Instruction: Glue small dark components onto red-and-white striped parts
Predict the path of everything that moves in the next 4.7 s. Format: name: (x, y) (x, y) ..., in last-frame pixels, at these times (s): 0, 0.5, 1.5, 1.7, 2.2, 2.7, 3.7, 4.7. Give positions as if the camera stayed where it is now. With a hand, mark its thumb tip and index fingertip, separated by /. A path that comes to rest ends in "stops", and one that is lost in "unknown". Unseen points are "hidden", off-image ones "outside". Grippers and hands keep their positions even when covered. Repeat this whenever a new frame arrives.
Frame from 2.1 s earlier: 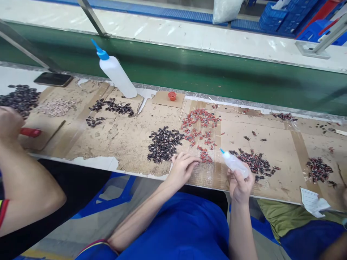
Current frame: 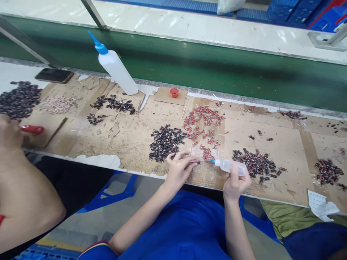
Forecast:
small glue bottle with blue nozzle: (230, 167) (234, 153) (235, 154) (235, 154) (235, 154) (235, 154) (235, 154) (235, 170)
small dark component: (198, 162) (198, 163) (199, 163) (199, 163) (203, 164) (205, 166) hidden hidden
red-and-white striped part: hidden hidden (208, 155) (213, 159) (206, 163) (206, 164) hidden hidden
left hand: (195, 162)/(198, 161) (194, 146)/(197, 147) (206, 158)/(210, 158) (199, 162)/(203, 156) (201, 164)/(204, 165) (204, 168)/(207, 167) (198, 154)/(203, 149) (199, 165)/(202, 161)
right hand: (232, 163)/(230, 165) (225, 154)/(247, 154) (209, 159)/(208, 157) (213, 162)/(211, 158) (206, 165)/(206, 165) (207, 167)/(206, 164) (247, 167)/(243, 163) (237, 165)/(230, 166)

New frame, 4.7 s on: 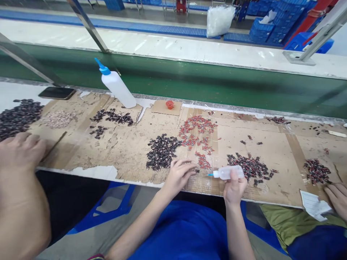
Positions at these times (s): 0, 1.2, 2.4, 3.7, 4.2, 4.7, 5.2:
small glue bottle with blue nozzle: (228, 173) (216, 171) (225, 161) stops
small dark component: (197, 171) (198, 170) (198, 170) (200, 169) (200, 172) (201, 171) (231, 171)
red-and-white striped part: hidden hidden hidden (202, 168) (201, 170) (202, 170) (232, 171)
left hand: (195, 171)/(197, 167) (195, 170)/(196, 170) (189, 147)/(192, 149) (197, 170)/(201, 168) (199, 172)/(203, 172) (198, 173)/(201, 173) (192, 168)/(197, 166)
right hand: (229, 168)/(224, 170) (214, 168)/(213, 171) (216, 161)/(241, 160) (204, 172)/(201, 169) (202, 172)/(200, 168) (202, 173)/(201, 168) (234, 175)/(232, 172)

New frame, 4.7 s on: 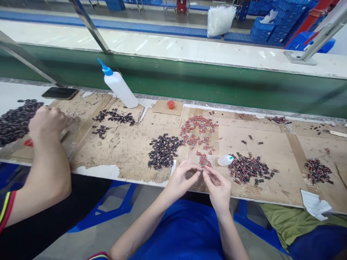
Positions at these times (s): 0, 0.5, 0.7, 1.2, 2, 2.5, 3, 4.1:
small glue bottle with blue nozzle: (225, 160) (225, 160) (225, 160) (228, 164) (217, 173) (214, 172) (213, 172) (223, 160)
small dark component: (202, 170) (232, 171) hidden hidden hidden hidden hidden hidden
red-and-white striped part: (203, 169) (233, 170) hidden hidden hidden hidden hidden hidden
left hand: (199, 172)/(203, 172) (193, 167)/(199, 165) (174, 156)/(182, 157) (193, 166)/(196, 170) (192, 170)/(196, 164) (192, 169)/(196, 168) (193, 169)/(196, 168) (195, 152)/(198, 154)
right hand: (203, 172)/(202, 167) (234, 174)/(233, 171) (234, 168)/(243, 161) (218, 166)/(224, 159) (215, 168)/(213, 170) (211, 167)/(210, 170) (211, 167)/(210, 170) (214, 162)/(235, 156)

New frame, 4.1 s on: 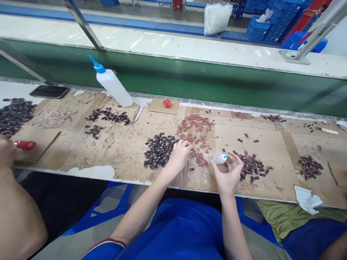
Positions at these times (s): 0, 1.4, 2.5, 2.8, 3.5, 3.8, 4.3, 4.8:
small glue bottle with blue nozzle: (219, 158) (219, 158) (219, 158) (219, 158) (219, 158) (219, 159) (234, 165) (233, 169)
left hand: (192, 150)/(195, 153) (190, 167)/(195, 166) (193, 172)/(196, 170) (194, 172)/(197, 171) (177, 144)/(181, 143) (176, 145)/(180, 145) (174, 148)/(178, 149) (178, 149)/(181, 151)
right hand: (211, 160)/(231, 154) (198, 167)/(197, 164) (197, 170)/(197, 166) (198, 173)/(195, 169) (224, 166)/(233, 156) (213, 160)/(219, 155) (233, 169)/(231, 163) (234, 166)/(229, 162)

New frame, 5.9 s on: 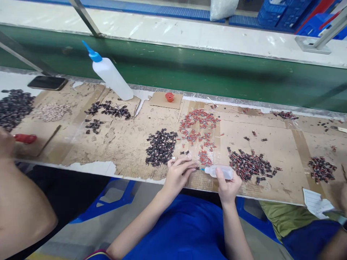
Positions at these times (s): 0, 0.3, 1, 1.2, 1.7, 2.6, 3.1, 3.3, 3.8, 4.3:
small glue bottle with blue nozzle: (219, 172) (217, 171) (217, 171) (219, 171) (230, 161) (224, 154) stops
small dark component: (198, 168) (198, 168) (198, 167) (198, 167) (197, 168) (197, 166) (199, 169) (200, 169) (200, 171) (204, 172)
red-and-white striped part: hidden hidden hidden hidden hidden (206, 164) (201, 167) (201, 168) (201, 171) (205, 172)
left hand: (193, 167)/(197, 164) (193, 167)/(197, 165) (193, 167)/(197, 166) (193, 167)/(197, 166) (196, 155)/(201, 155) (197, 167)/(200, 165) (197, 168)/(201, 168) (197, 169)/(201, 169) (197, 172)/(201, 172) (202, 174)/(204, 174)
right hand: (216, 167)/(215, 168) (214, 167)/(213, 168) (215, 166)/(213, 169) (218, 166)/(216, 170) (222, 160)/(239, 160) (208, 166)/(204, 163) (202, 169)/(199, 169) (201, 170)/(200, 169) (202, 173)/(199, 172) (205, 174)/(206, 168)

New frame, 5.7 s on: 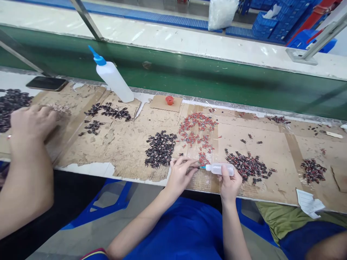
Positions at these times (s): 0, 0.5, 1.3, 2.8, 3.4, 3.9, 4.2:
small glue bottle with blue nozzle: (220, 169) (217, 169) (219, 170) (227, 159) stops
small dark component: (199, 167) (198, 167) (199, 168) (197, 168) (200, 171) (200, 173) (200, 174)
red-and-white striped part: hidden hidden hidden (210, 166) (201, 170) (202, 172) (201, 172)
left hand: (195, 168)/(198, 162) (195, 169)/(197, 162) (195, 169)/(197, 163) (196, 170)/(199, 164) (196, 169)/(200, 171) (199, 173)/(201, 173) (198, 175)/(200, 174)
right hand: (222, 165)/(218, 167) (218, 165)/(217, 169) (221, 165)/(219, 171) (211, 169)/(211, 164) (202, 171)/(202, 170) (202, 174)/(202, 174) (202, 175)/(201, 174)

